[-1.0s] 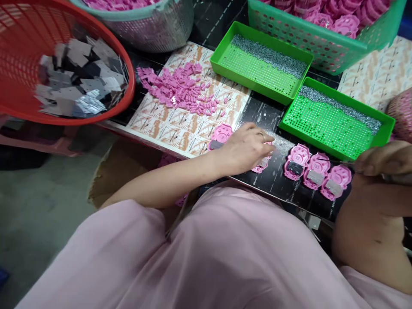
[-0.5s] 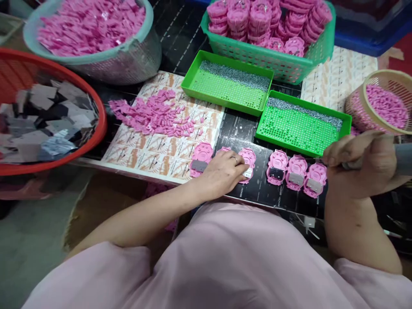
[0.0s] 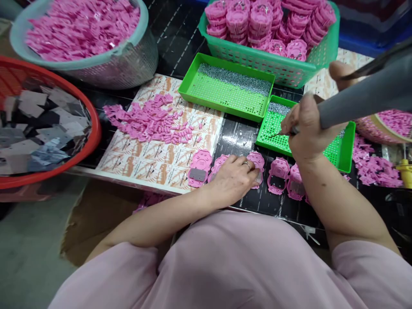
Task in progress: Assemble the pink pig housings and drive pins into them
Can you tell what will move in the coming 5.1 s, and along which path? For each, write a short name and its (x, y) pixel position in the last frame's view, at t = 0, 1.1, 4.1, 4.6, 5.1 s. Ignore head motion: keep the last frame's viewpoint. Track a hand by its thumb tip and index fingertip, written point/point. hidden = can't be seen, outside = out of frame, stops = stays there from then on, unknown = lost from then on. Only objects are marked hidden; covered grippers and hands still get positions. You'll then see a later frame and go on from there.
gray electric screwdriver: (364, 97) (340, 167) hidden hidden (330, 91)
right hand: (307, 95)/(311, 84) (321, 148)/(313, 175) unknown

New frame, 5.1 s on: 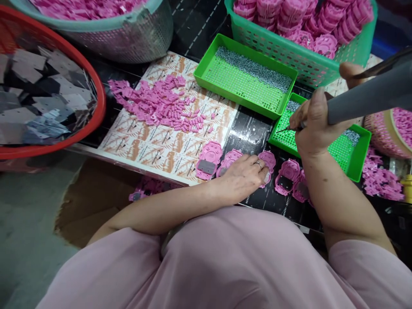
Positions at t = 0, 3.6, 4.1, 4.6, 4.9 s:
gray electric screwdriver: (370, 96) (354, 177) (363, 183) (371, 188) (374, 189)
pink pig housing with gray plate: (265, 167) (268, 166) (267, 166) (271, 167) (274, 170)
left hand: (262, 177)/(263, 171) (264, 183)/(271, 170) (265, 183)/(270, 170) (268, 185)/(276, 172) (261, 175)/(267, 163)
right hand: (312, 90)/(323, 72) (307, 159)/(304, 180) unknown

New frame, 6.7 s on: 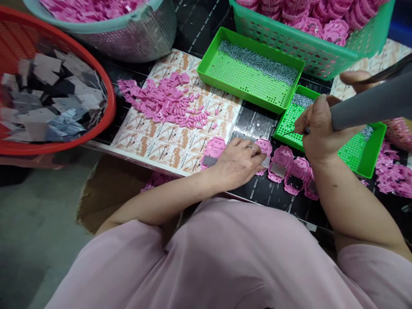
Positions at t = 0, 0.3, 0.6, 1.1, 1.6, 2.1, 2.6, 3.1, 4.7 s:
gray electric screwdriver: hidden (375, 103) (375, 122) (375, 164) (360, 164) (359, 170) (375, 177) (381, 194) (363, 162)
left hand: (263, 164)/(262, 156) (258, 163)/(259, 156) (261, 167)/(261, 160) (260, 164)/(259, 161) (260, 164)/(259, 161) (261, 164)/(259, 161) (266, 168)/(265, 159) (273, 171)/(266, 169) (263, 165)/(259, 162)

